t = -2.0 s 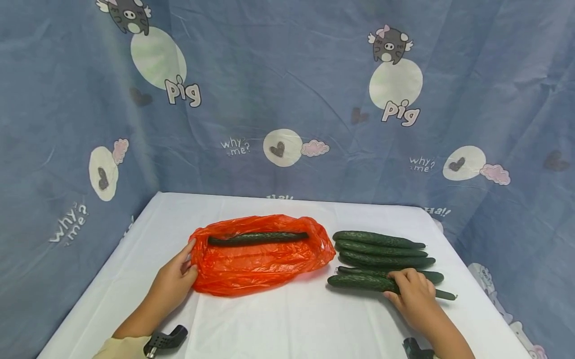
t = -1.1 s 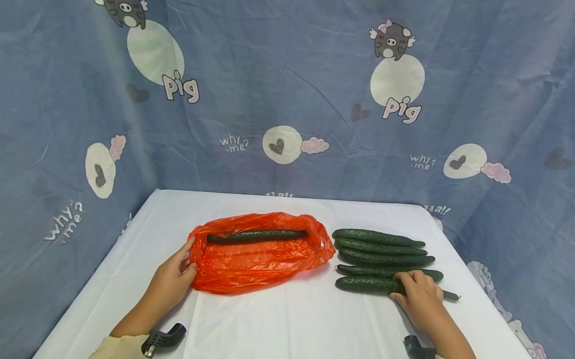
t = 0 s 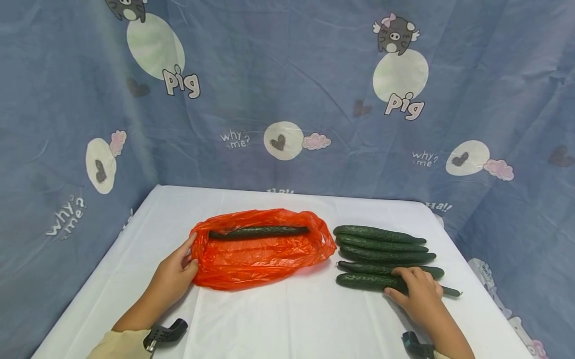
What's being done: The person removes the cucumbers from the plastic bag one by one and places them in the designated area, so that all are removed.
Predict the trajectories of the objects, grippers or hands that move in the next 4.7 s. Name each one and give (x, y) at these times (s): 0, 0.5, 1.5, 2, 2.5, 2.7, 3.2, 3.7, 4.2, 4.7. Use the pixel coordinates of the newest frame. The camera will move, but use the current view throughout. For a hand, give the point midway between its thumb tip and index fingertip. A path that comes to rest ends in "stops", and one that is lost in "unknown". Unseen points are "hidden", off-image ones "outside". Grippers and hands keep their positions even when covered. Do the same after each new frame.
right hand: (377, 279) (368, 273) (301, 249) (274, 237) (257, 230) (252, 228) (245, 229) (242, 235) (242, 238) (245, 239)

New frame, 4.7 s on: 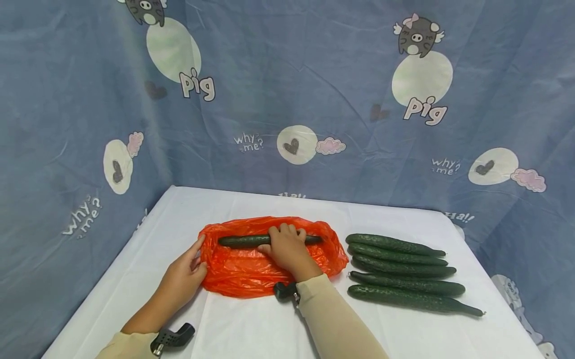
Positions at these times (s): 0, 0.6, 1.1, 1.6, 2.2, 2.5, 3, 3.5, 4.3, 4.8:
long green cucumber: (270, 241) (267, 237) (264, 234) (255, 233) (259, 240) (280, 253) (311, 272) (352, 287) (404, 305) (420, 316)
right hand: (256, 243) (255, 241) (251, 239) (244, 238) (250, 243) (268, 254) (298, 275) (332, 286) (376, 305) (393, 311)

